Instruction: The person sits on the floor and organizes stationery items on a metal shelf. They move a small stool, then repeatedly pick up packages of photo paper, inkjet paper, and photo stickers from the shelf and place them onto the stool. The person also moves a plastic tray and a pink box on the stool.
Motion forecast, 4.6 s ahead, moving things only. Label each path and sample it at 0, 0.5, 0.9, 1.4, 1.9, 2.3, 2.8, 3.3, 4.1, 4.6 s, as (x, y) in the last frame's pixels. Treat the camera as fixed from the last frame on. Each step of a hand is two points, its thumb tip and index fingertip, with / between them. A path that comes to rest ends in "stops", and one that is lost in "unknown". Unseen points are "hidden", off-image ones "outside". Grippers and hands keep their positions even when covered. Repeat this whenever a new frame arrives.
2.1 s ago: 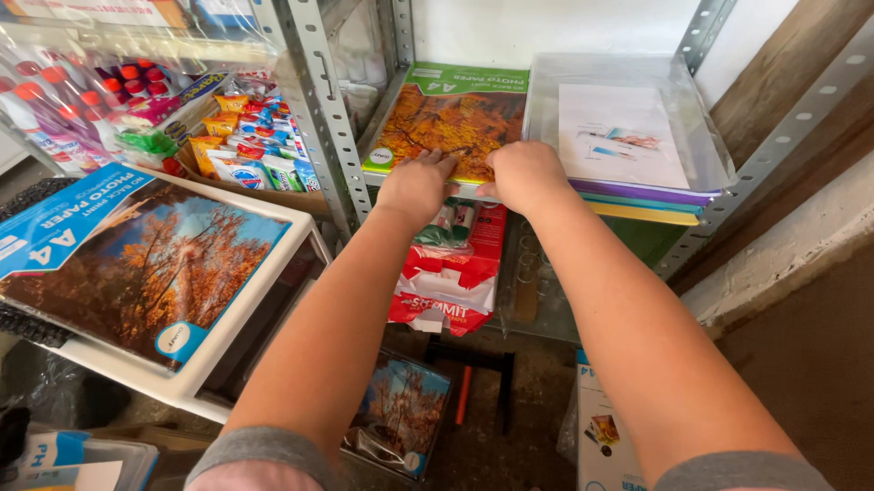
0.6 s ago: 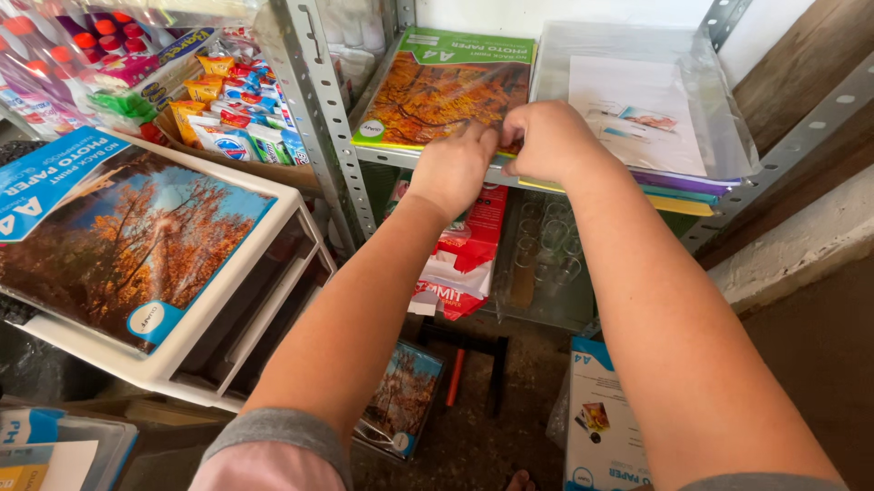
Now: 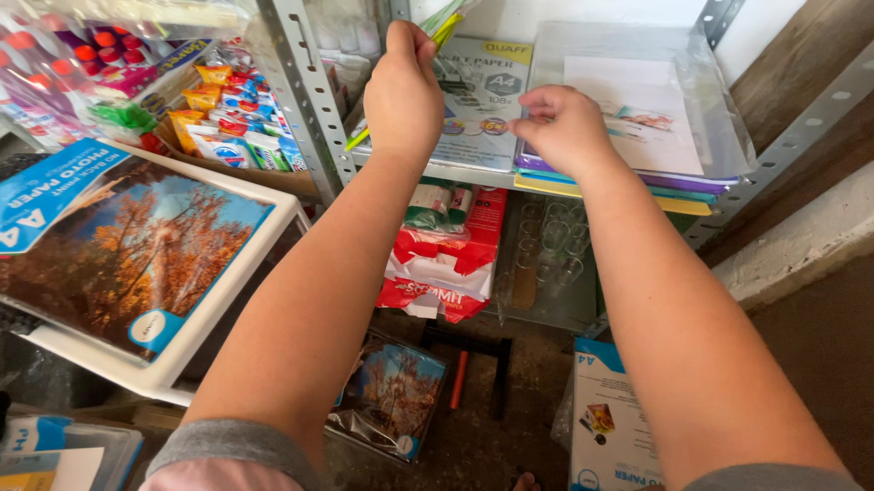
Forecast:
green A4 photo paper pack with autumn picture: (426, 48) (412, 77) (439, 69) (487, 138) (556, 200) (470, 369) (421, 402) (394, 389) (383, 388) (384, 387)
left hand: (421, 45)/(422, 54) (467, 92)/(467, 86) (403, 119)/(405, 115) (405, 152)/(419, 164) (442, 271)/(427, 270) (428, 423)/(426, 428) (388, 477)/(385, 474) (360, 424)/(357, 432) (372, 424)/(365, 429) (385, 429)/(382, 427)
right hand: (510, 124)/(518, 103) (473, 64)/(461, 91) (486, 97)/(508, 83) (587, 168)/(601, 132) (742, 278)/(762, 330) (565, 373)/(562, 350) (481, 386)/(488, 365) (447, 387)/(458, 372) (423, 400)/(433, 398) (420, 447)/(421, 426)

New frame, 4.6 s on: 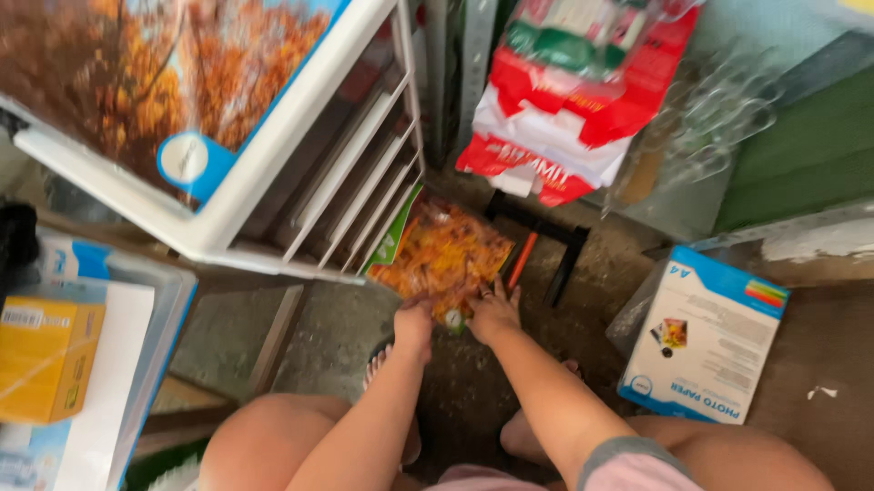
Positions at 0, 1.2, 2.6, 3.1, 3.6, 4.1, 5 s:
green A4 photo paper pack with autumn picture: (437, 254) (504, 398) stops
white Quaff inkjet paper pack: hidden outside hidden hidden hidden (754, 196) (470, 290)
left hand: (434, 297)/(429, 292) (571, 141)/(565, 132) outside outside outside (576, 382)/(552, 352) (481, 364)/(478, 366)
right hand: (466, 318)/(468, 297) outside outside outside (852, 54)/outside (832, 311)/(845, 260) (554, 274)/(549, 250)

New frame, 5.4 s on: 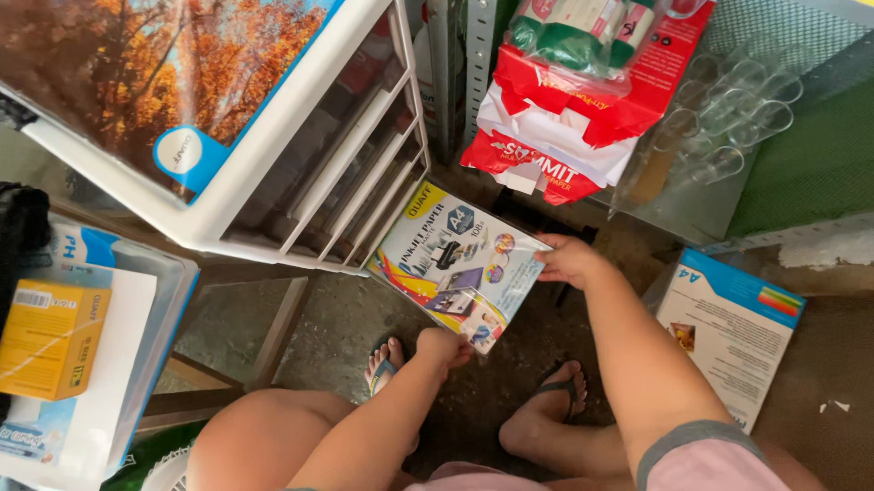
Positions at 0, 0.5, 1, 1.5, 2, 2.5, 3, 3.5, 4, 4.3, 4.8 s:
white Quaff inkjet paper pack: (457, 262) (444, 247) (441, 243) (439, 245) (447, 238) (521, 306) stops
left hand: (466, 336)/(462, 341) (447, 308)/(439, 316) (463, 314)/(450, 298) (461, 334)/(462, 320) (493, 295)/(489, 288) outside outside outside outside outside outside
right hand: (529, 255)/(532, 236) (510, 240)/(512, 229) (510, 249)/(502, 235) (492, 273)/(501, 239) (508, 252)/(510, 231) outside outside outside outside outside outside

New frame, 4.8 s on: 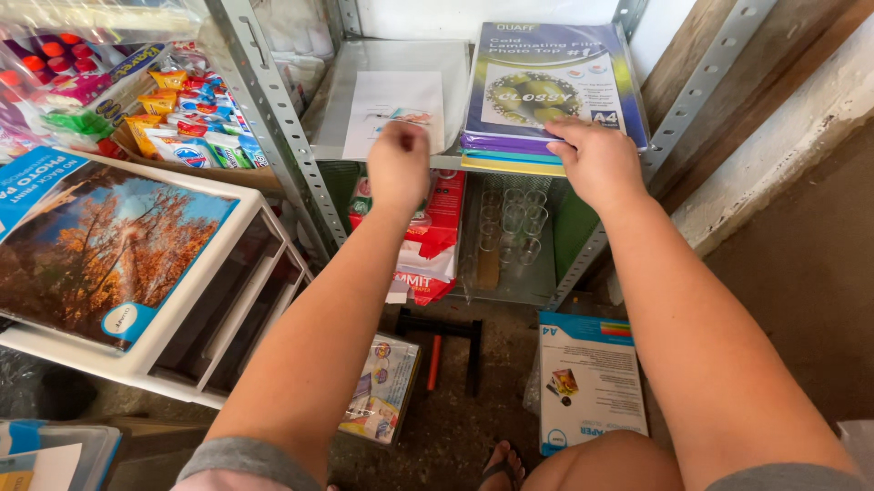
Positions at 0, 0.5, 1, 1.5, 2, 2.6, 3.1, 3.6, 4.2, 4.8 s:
blue cold laminating film pack: (549, 87) (542, 68) (501, 127) (498, 129) (431, 231) (399, 399) (375, 393) (361, 387) (358, 375) (357, 377)
left hand: (421, 135)/(422, 139) (431, 97)/(469, 126) (442, 131)/(443, 137) (436, 133)/(435, 130) (442, 322)/(416, 322) (408, 464)/(398, 473) (380, 447)/(371, 459) (360, 447)/(351, 456) (392, 445)/(351, 409) (394, 441)/(362, 399)
right hand: (555, 144)/(548, 127) (562, 119)/(555, 107) (594, 178)/(610, 164) (604, 182)/(606, 174) (606, 246)/(595, 224) (471, 353)/(468, 340) (447, 364)/(448, 355) (421, 363)/(421, 359) (403, 396)/(402, 357) (402, 407)/(405, 353)

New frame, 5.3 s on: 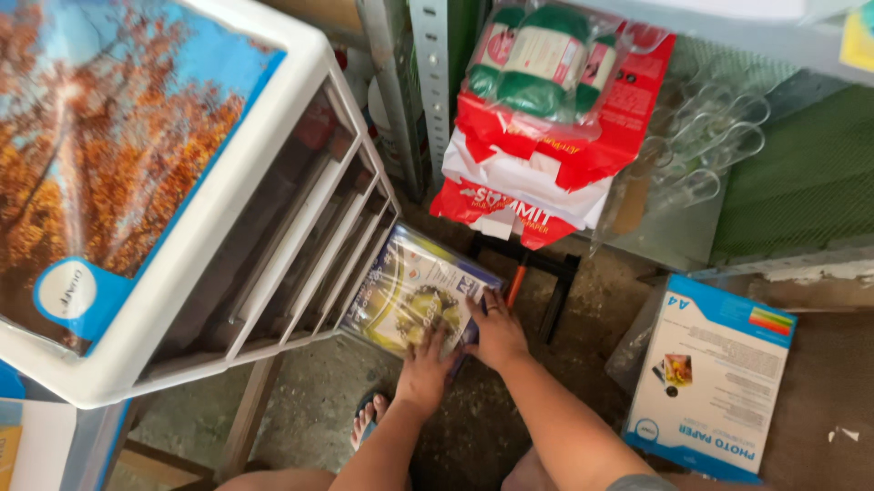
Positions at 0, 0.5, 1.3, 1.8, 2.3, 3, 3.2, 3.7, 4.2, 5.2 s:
blue cold laminating film pack: (421, 297) (419, 303) (411, 295) (381, 280) hidden hidden hidden hidden hidden hidden
translucent dark plastic drawer: (421, 303) (418, 311) (399, 304) (362, 285) (372, 285) hidden hidden hidden hidden hidden
plastic drawer holding pink paper: hidden hidden hidden hidden hidden (343, 291) (347, 309) (378, 329) (383, 359) (383, 359)
left hand: (444, 372)/(461, 346) (455, 384)/(460, 376) (443, 363)/(432, 337) (395, 328)/(380, 319) (380, 304)/(387, 298) (382, 318)/(393, 310) (410, 336)/(427, 335) (449, 349)/(461, 355) (471, 330)/(477, 335) (442, 288)/(456, 282)
right hand: (465, 349)/(468, 296) (472, 340)/(486, 324) (438, 330)/(453, 324) (373, 299)/(375, 291) (385, 271)/(390, 266) (400, 284)/(401, 278) (421, 305)/(420, 298) (457, 324)/(458, 316) (457, 323)/(460, 314) outside

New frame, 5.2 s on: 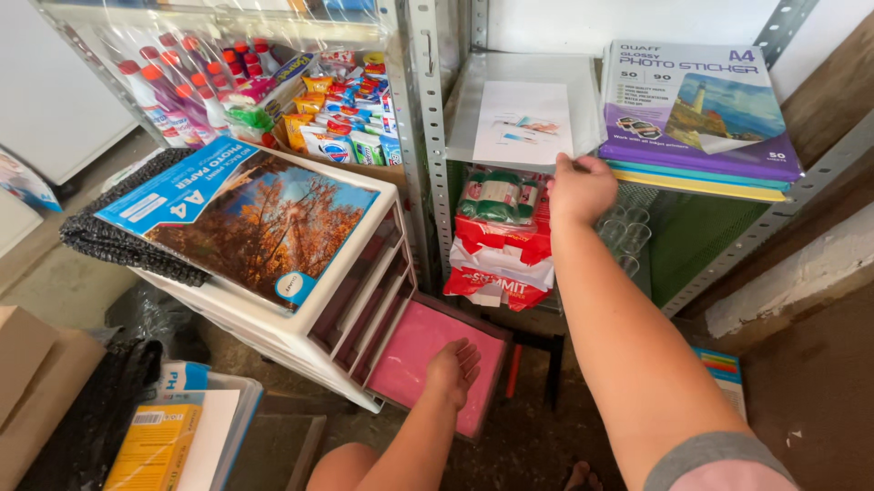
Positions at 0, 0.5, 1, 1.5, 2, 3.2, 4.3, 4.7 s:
clear plastic sleeve with printed white sheet: (524, 116) (522, 146) (592, 206) (451, 186) (259, 182) (232, 217) stops
purple Quaff photo sticker pack: (694, 106) (694, 106) (694, 106) (694, 106) (694, 106) (694, 106) (661, 104) (664, 122)
left hand: (459, 339)/(468, 338) (447, 217)/(459, 223) (492, 247)/(484, 236) (325, 300)/(300, 276) (181, 239)/(160, 234) (351, 176)/(344, 172) (619, 187)/(601, 162) (560, 147)/(560, 162)
right hand: (562, 154)/(574, 156) (577, 170)/(587, 161) (676, 279)/(698, 284) (563, 258)/(583, 257) (344, 166)/(357, 157) (562, 147)/(564, 142) (645, 162)/(646, 141) (656, 187)/(655, 173)

